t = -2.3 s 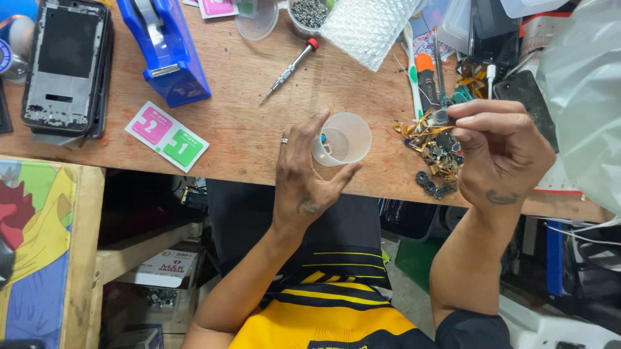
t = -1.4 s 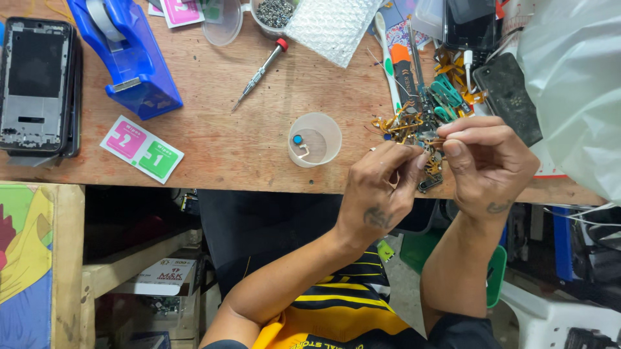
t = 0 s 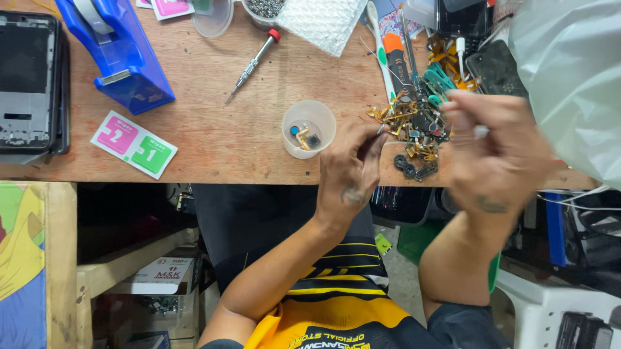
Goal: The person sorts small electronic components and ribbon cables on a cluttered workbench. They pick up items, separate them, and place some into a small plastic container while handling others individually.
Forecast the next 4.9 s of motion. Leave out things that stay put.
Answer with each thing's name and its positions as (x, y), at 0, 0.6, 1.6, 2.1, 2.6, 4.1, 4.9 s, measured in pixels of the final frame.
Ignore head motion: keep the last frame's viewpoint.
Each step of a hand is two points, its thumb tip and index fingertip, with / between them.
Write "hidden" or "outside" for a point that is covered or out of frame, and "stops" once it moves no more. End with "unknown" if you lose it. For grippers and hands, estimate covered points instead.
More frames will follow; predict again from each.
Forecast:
thin white antenna wire: hidden hidden hidden (421, 147) (381, 136) hidden hidden
left hand: (383, 137)/(382, 129) (410, 107)/(408, 95) (393, 146)/(394, 136) (419, 149)/(417, 138) (353, 136)/(349, 119) (387, 117)/(387, 91) (413, 114)/(416, 93)
right hand: (453, 111)/(456, 102) (414, 156)/(422, 142) (426, 146)/(429, 137) (431, 146)/(429, 140) (412, 122)/(418, 112) (420, 110)/(427, 106) (443, 109)/(441, 107)

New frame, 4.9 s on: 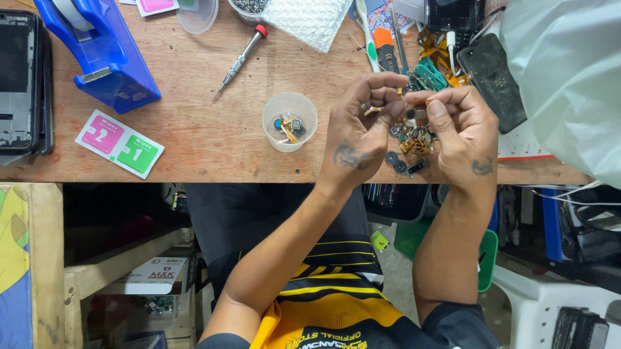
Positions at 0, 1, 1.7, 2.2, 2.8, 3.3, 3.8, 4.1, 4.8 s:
long thin orange flex cable: hidden (443, 93) (488, 83) (474, 96) (489, 65) (365, 61) (258, 83) (257, 92) (257, 106)
thin white antenna wire: hidden (391, 143) (398, 110) hidden hidden hidden hidden hidden hidden
left hand: (402, 106)/(404, 84) (395, 135)/(399, 123) (399, 129)/(393, 118) (423, 102)/(421, 81) (388, 91)/(389, 93) (380, 100)/(380, 103) (376, 133)/(356, 104) (370, 113)/(356, 103) (380, 118)/(361, 100)
right hand: (432, 100)/(430, 98) (447, 94)/(463, 88) (508, 93)/(535, 88) (510, 107)/(525, 96) (508, 98)/(516, 95) (403, 118)/(415, 92) (287, 110)/(282, 93) (311, 110)/(292, 96) (289, 91)/(273, 80)

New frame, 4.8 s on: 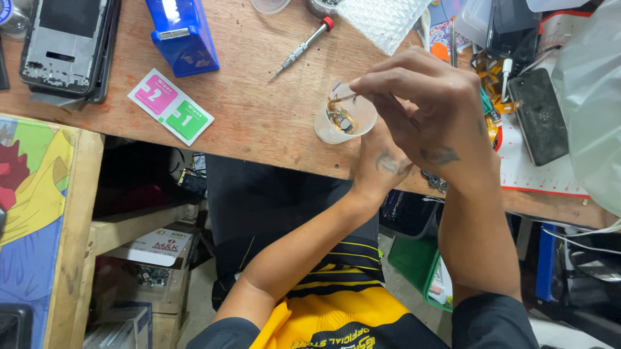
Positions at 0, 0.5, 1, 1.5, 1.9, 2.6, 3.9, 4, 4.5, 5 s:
long thin orange flex cable: (340, 100) (343, 117) hidden hidden hidden hidden hidden hidden hidden hidden
black square camera lens cover: hidden hidden (425, 116) (422, 117) (430, 121) (444, 127) (396, 61) stops
round gray sensor with orange flex cable: hidden hidden hidden hidden hidden hidden hidden hidden (464, 119) (463, 133)
left hand: (430, 136)/(416, 115) (426, 152)/(414, 124) (419, 121)/(419, 122) (418, 119)/(415, 119) (415, 129)/(418, 123) (389, 155)/(391, 140) (406, 166)/(413, 157) (417, 175)/(427, 159) (448, 137)/(452, 112) (452, 151)/(448, 141)
right hand: (371, 92)/(363, 79) (370, 109)/(350, 91) (437, 135)/(456, 114) (439, 117)/(451, 116) (406, 111)/(409, 103) (456, 129)/(463, 121) (434, 133)/(437, 123) (442, 127)/(443, 120) (474, 117)/(473, 108) (473, 122)/(479, 111)

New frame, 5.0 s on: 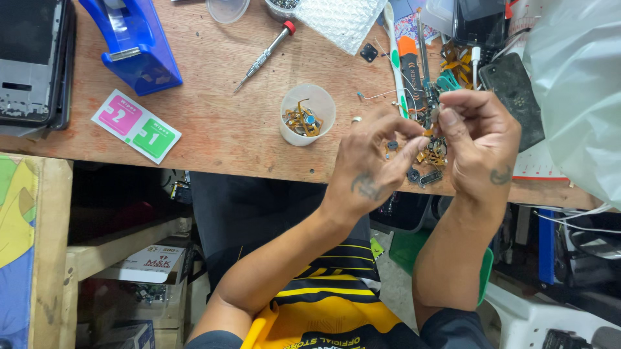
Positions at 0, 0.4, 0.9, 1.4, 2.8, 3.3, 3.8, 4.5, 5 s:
round gray sensor with orange flex cable: (433, 121) (375, 105) (308, 91) hidden hidden hidden hidden hidden hidden
tiny black component: hidden hidden hidden hidden (391, 145) (385, 142) (311, 95) hidden hidden
left hand: (422, 142)/(418, 132) (345, 120)/(341, 96) (224, 91)/(242, 71) (263, 113)/(266, 95) (373, 126)/(378, 117) (384, 147)/(383, 128) (306, 108)/(303, 95) (344, 146)/(343, 140) (393, 149)/(403, 138)
right hand: (443, 110)/(449, 97) (388, 96)/(398, 89) (319, 85)/(328, 78) (375, 90)/(378, 81) (395, 151)/(397, 137) (388, 149)/(392, 139) (423, 128)/(426, 116) (404, 146)/(409, 143) (433, 134)/(430, 131)

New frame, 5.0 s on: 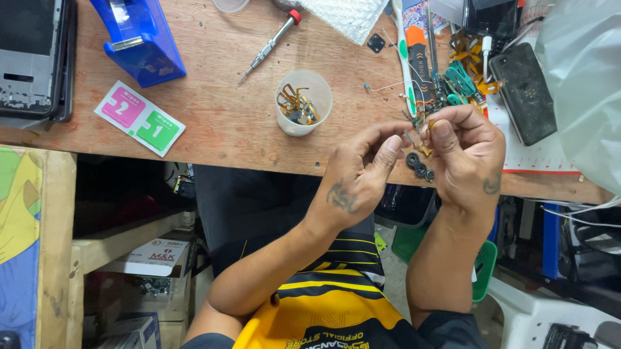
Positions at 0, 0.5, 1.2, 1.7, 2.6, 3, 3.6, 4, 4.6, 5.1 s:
wide curved amber and black ribbon cable: hidden hidden hidden hidden hidden (472, 144) (491, 129) (399, 87) (373, 77) (373, 77)
short gold flex cable: (428, 129) (372, 128) (304, 83) hidden hidden hidden hidden hidden hidden hidden
left hand: (399, 139)/(409, 128) (356, 132)/(359, 124) (272, 79)/(273, 68) (368, 140)/(369, 125) (413, 166)/(417, 150) (426, 152)/(436, 132) (459, 134)/(461, 127) (415, 95)/(417, 73) (442, 121)/(441, 118) (439, 109)/(438, 109)
right hand: (440, 125)/(437, 121) (392, 119)/(389, 111) (313, 75)/(318, 63) (449, 92)/(458, 81) (445, 166)/(454, 152) (486, 143)/(494, 138) (520, 135)/(526, 126) (458, 145)/(470, 135) (476, 128)/(479, 115) (470, 128)/(474, 93)

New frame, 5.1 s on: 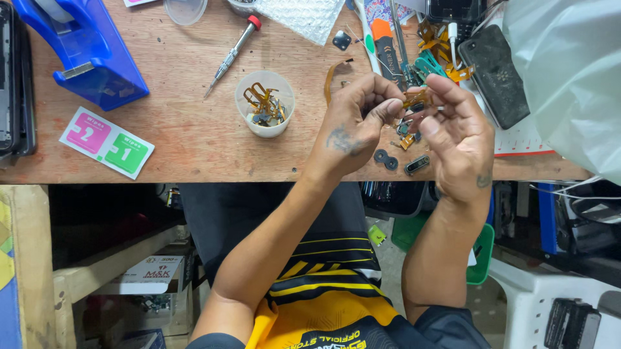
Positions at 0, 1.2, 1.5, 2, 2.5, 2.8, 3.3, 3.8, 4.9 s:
wide curved amber and black ribbon cable: (330, 77) (330, 77) (330, 77) (330, 77) (330, 77) (330, 77) (325, 71) (299, 77) (299, 77)
small bent gold flex cable: (415, 100) (395, 107) (391, 109) (301, 88) (261, 107) stops
left hand: (400, 102)/(399, 102) (378, 104)/(373, 84) (368, 102)/(370, 82) (348, 116)/(350, 107) (344, 115)/(348, 107) (339, 115)/(347, 99) (374, 119)/(375, 108) (366, 124)/(369, 114) (351, 114)/(358, 99)
right hand: (430, 120)/(434, 82) (408, 109)/(412, 93) (397, 104)/(401, 94) (300, 83)/(298, 70) (283, 81)/(273, 51) (413, 85)/(419, 74) (403, 110)/(404, 99) (391, 112)/(399, 111) (376, 80)/(393, 81)

